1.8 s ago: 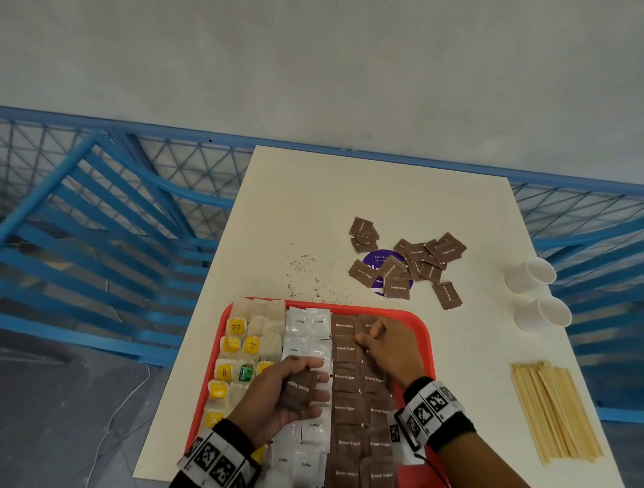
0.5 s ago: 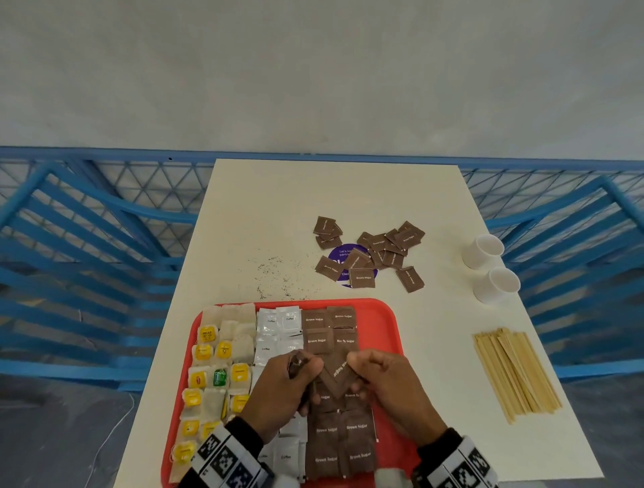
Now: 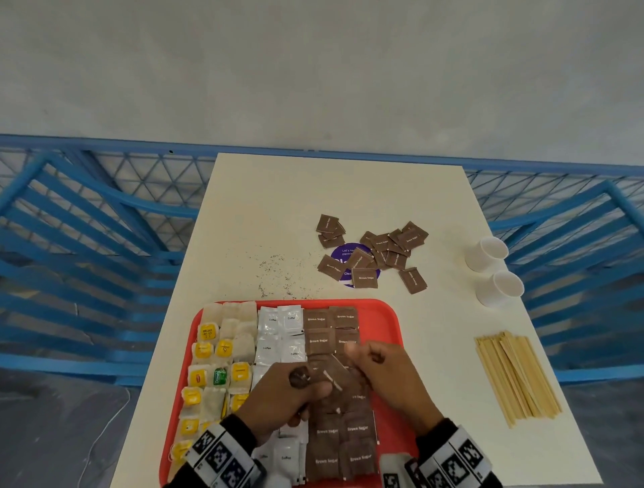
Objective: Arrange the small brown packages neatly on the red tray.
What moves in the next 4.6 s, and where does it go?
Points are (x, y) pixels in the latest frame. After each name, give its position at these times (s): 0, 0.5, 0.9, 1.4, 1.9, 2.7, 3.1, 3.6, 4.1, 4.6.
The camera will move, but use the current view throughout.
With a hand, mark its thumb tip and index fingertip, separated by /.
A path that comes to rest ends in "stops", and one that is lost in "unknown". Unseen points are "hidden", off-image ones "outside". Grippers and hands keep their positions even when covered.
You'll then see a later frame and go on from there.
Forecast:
small stack of brown sugar packets: (301, 378) (278, 384) (279, 385) (307, 372) (289, 354) (287, 386) (259, 382) (258, 397) hidden hidden
brown sugar packet: (333, 378) (349, 342) (348, 340) hidden hidden (347, 340) stops
brown sugar packet: hidden hidden hidden hidden (329, 365) (324, 400) (324, 372) (321, 367) stops
brown sugar packet: hidden hidden hidden hidden hidden hidden hidden hidden (332, 365) (350, 414)
left hand: (332, 389)/(329, 395) (303, 370)/(304, 387) (288, 365)/(299, 365) (305, 342)/(324, 335) (320, 346)/(321, 353) (318, 381)/(316, 393) (290, 374)/(290, 385) (259, 358)/(285, 377) (323, 355)/(336, 361) (337, 394)/(338, 412)
right hand: (343, 350)/(354, 375) (358, 335)/(360, 340) (351, 332)/(366, 338) (309, 355)/(318, 363) (345, 344)/(344, 356) (335, 386)/(339, 386) (333, 368)/(334, 369) (331, 356)/(344, 352) (326, 370)/(329, 372) (355, 405)/(354, 408)

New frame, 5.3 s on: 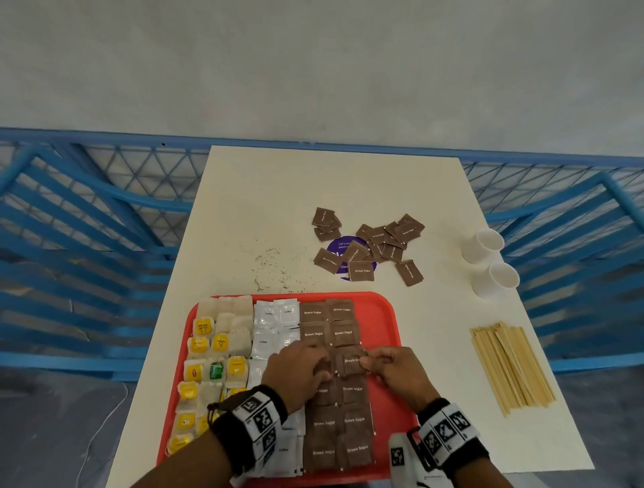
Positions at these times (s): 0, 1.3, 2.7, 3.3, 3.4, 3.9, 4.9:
bunch of brown sugar packets: (326, 223) (326, 223) (344, 232) (335, 258) (333, 253) (312, 338) (276, 333)
left hand: (333, 369)/(329, 362) (322, 258)/(322, 258) (318, 262)/(312, 262) (275, 248)/(287, 259) (272, 257)/(287, 265) (327, 315)/(336, 323) (306, 333)/(304, 345)
right hand: (362, 362)/(363, 366) (357, 270)/(347, 249) (343, 229)/(349, 219) (334, 266)/(342, 254) (329, 261)/(336, 251) (304, 345)/(313, 316) (338, 324)/(339, 320)

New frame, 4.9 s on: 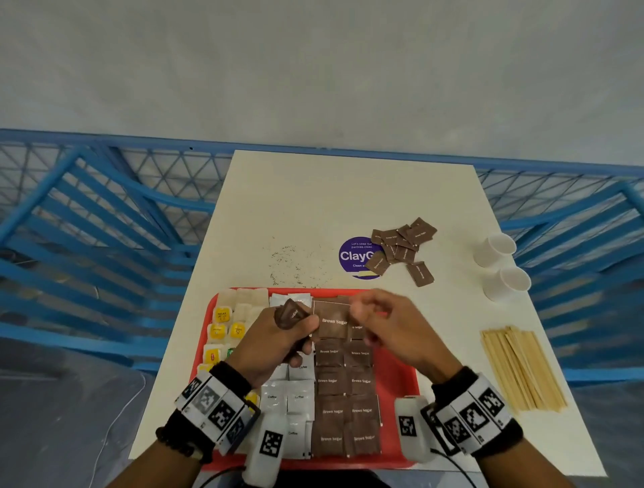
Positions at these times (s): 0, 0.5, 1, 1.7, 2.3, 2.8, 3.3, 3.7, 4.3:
bunch of brown sugar packets: (291, 316) (297, 331) (295, 332) (271, 373) (295, 345) (301, 336) (286, 353) (289, 370) (294, 336)
brown sugar packet: (332, 320) (333, 335) (333, 337) (330, 379) (330, 379) (330, 380) (330, 380) (330, 380) hidden
brown sugar packet: hidden hidden hidden hidden (334, 361) (341, 353) (364, 365) (359, 380) hidden
left hand: (319, 318)/(316, 329) (323, 334)/(322, 340) (323, 335)/(323, 338) (287, 362)/(298, 358) (320, 345)/(324, 345) (325, 337)/(320, 343) (303, 347)/(302, 354) (301, 368)/(306, 365) (319, 341)/(316, 334)
right hand: (349, 308)/(350, 307) (350, 329)/(353, 331) (341, 327)/(344, 328) (335, 376)/(348, 386) (341, 343)/(345, 353) (350, 360)/(356, 361) (375, 358)/(379, 363) (366, 377)/(376, 381) (339, 351)/(344, 356)

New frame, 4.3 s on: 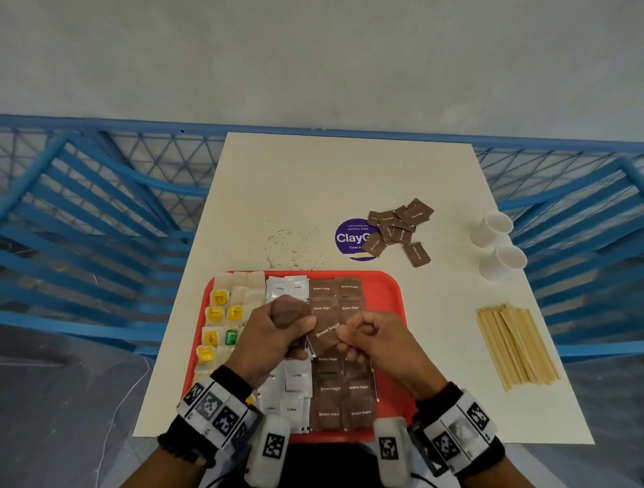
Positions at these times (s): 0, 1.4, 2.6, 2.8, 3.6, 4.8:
bunch of brown sugar packets: (289, 315) (290, 351) (303, 342) (301, 359) (297, 343) (273, 371)
brown sugar packet: (325, 333) hidden (329, 388) (329, 388) hidden hidden
brown sugar packet: hidden hidden hidden hidden (328, 358) (327, 414)
left hand: (314, 321)/(311, 314) (297, 342)/(307, 333) (312, 317)/(318, 328) (303, 329)/(319, 335) (323, 340)/(324, 348) (283, 345)/(291, 361)
right hand: (335, 330)/(339, 334) (323, 337)/(334, 346) (373, 373)/(375, 371) (368, 381)/(371, 386) (339, 338)/(338, 347) (344, 395)/(341, 398)

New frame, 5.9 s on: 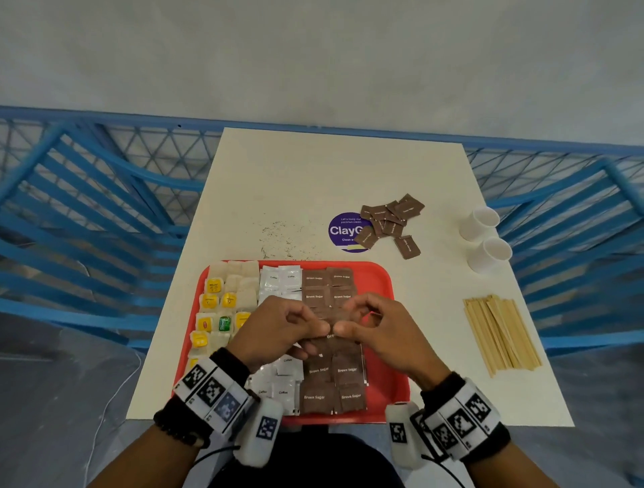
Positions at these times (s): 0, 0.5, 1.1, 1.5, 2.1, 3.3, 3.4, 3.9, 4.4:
brown sugar packet: (333, 332) (350, 362) (349, 395) (352, 392) hidden hidden hidden hidden hidden
pile of brown sugar packets: (388, 219) (388, 219) (388, 219) (388, 219) (388, 219) (365, 233) (364, 233) (376, 235) (377, 230)
left hand: (325, 326)/(320, 332) (320, 328)/(320, 344) (324, 403)/(317, 390) (331, 317)/(301, 336) (327, 236)/(320, 240) (364, 234)/(351, 220) (362, 232)/(345, 218) (367, 239)/(363, 215) (353, 235)/(345, 224)
right hand: (335, 327)/(350, 321) (357, 358)/(363, 359) (360, 398)/(370, 391) (376, 323)/(398, 339) (397, 236)/(403, 237) (369, 234)/(371, 231) (368, 230)/(369, 225) (388, 241)/(397, 229) (387, 223)/(392, 220)

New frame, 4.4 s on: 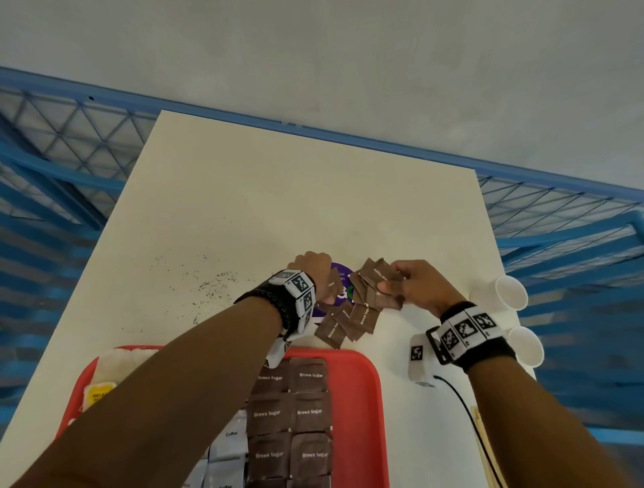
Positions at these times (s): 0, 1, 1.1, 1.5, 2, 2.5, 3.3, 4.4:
pile of brown sugar packets: (366, 297) (353, 313) (355, 309) (316, 308) (286, 319) (239, 351) (241, 365) (297, 322)
left hand: (332, 299)/(323, 280) (316, 308)/(306, 289) (317, 303)/(305, 299) (301, 290)/(310, 292) (284, 297)/(295, 298) (257, 326)/(259, 329) (267, 324)/(266, 346) (303, 315)/(298, 323)
right hand: (381, 290)/(388, 289) (356, 285)/(365, 284) (369, 282)/(371, 287) (330, 291)/(338, 285) (322, 297)/(314, 299) (363, 280)/(382, 287) (346, 292)/(365, 292) (317, 279)/(292, 299)

